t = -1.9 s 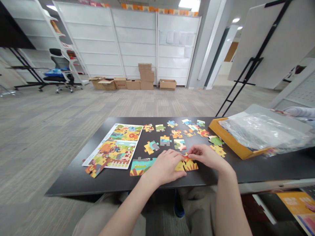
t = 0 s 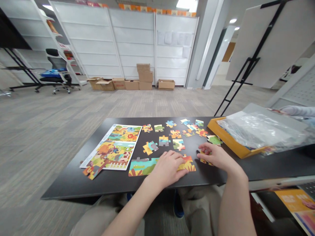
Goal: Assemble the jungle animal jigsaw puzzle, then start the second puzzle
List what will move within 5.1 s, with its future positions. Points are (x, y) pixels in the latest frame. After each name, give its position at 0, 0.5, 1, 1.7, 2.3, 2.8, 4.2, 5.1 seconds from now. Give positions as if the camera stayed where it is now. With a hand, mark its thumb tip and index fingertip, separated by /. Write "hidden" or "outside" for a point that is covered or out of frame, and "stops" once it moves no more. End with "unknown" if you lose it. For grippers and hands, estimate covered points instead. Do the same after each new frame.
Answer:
green, yellow and red puzzle piece: (206, 159) (206, 156) (198, 152) (197, 142) stops
orange and gray puzzle piece: (188, 132) (188, 132) (188, 132) (188, 132) (188, 132) (186, 134) (188, 131) (196, 130)
right hand: (198, 155)/(199, 150) (203, 157)/(201, 150) (197, 155)/(194, 148) (197, 145)/(193, 142) (182, 130)/(182, 129) (185, 135)/(185, 133) (185, 133)/(191, 132) (197, 128)/(199, 127)

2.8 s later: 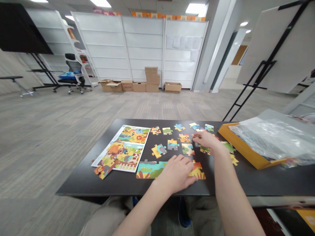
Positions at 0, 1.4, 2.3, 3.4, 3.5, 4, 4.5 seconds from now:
orange and gray puzzle piece: (196, 139) (198, 136) (207, 135) (201, 140) (205, 140) (197, 140) (197, 140)
left hand: (197, 179)/(191, 172) (195, 180)/(191, 174) (193, 180)/(191, 173) (189, 175)/(193, 172) stops
right hand: (195, 139)/(194, 138) (194, 138)/(201, 137) (209, 133)/(211, 132) (207, 140)/(207, 142) (209, 140)/(209, 141) (223, 146)/(228, 145) (224, 148)/(228, 146)

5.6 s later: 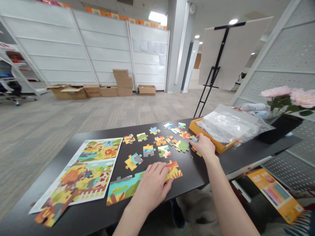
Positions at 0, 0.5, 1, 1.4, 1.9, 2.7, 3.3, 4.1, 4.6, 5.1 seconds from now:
lion face puzzle piece: (185, 135) (185, 135) (185, 137) (185, 137) (172, 141) (170, 162) stops
left hand: (169, 179)/(170, 174) (170, 179)/(170, 174) (172, 181)/(170, 176) (173, 183)/(170, 177) (172, 187)/(170, 176) (170, 187)/(166, 176) (174, 184)/(170, 168) (176, 182)/(172, 167) stops
right hand: (191, 141)/(196, 139) (187, 140)/(187, 139) (185, 138)/(186, 137) (184, 137)/(186, 130) (172, 141)/(171, 134) (170, 155)/(170, 154) (167, 154)/(165, 152) (170, 151)/(166, 150) (172, 158)/(169, 153) (171, 161)/(167, 153)

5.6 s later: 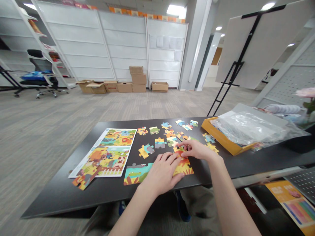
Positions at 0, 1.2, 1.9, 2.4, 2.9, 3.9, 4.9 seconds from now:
green bush puzzle piece: (186, 147) hidden (194, 141) (197, 140) (199, 133) stops
right hand: (181, 156)/(177, 148) (183, 154)/(180, 148) (190, 146)/(192, 139) (192, 145)/(193, 137) (204, 131)/(203, 128) (200, 147)/(199, 142) (196, 144)/(199, 142)

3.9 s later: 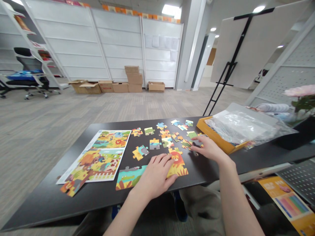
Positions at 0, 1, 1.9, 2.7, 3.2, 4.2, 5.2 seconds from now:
green, yellow and red puzzle piece: (187, 145) (190, 147) (194, 164) (192, 165) (186, 145) (183, 145) (183, 145)
right hand: (195, 147)/(194, 142) (190, 144)/(194, 142) (192, 158)/(193, 155) (189, 162)/(194, 157) (184, 140)/(188, 141) (183, 142)/(183, 141) (183, 141)/(182, 141)

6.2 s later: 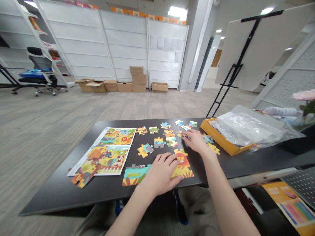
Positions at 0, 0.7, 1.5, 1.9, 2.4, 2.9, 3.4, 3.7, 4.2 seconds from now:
orange and gray puzzle piece: (181, 134) (182, 137) (178, 140) (155, 152) (149, 152) (165, 145) (190, 142) (196, 151) (201, 159)
yellow, teal and gray puzzle piece: (146, 150) (146, 150) (146, 150) (146, 150) (145, 149) (155, 145) (156, 141) stops
left hand: (183, 177)/(181, 163) (183, 177)/(181, 163) (175, 164)/(175, 156) (128, 150)/(133, 149) (139, 154)/(145, 154) (147, 152)/(153, 150) (149, 150)/(154, 147) (148, 150)/(152, 147) (147, 149)/(150, 147)
right hand: (185, 137)/(183, 135) (184, 139)/(181, 133) (179, 138)/(180, 135) (157, 149)/(160, 145) (152, 147)/(156, 144) (167, 142)/(169, 139) (194, 138)/(190, 136) (197, 146)/(192, 145) (197, 152)/(195, 150)

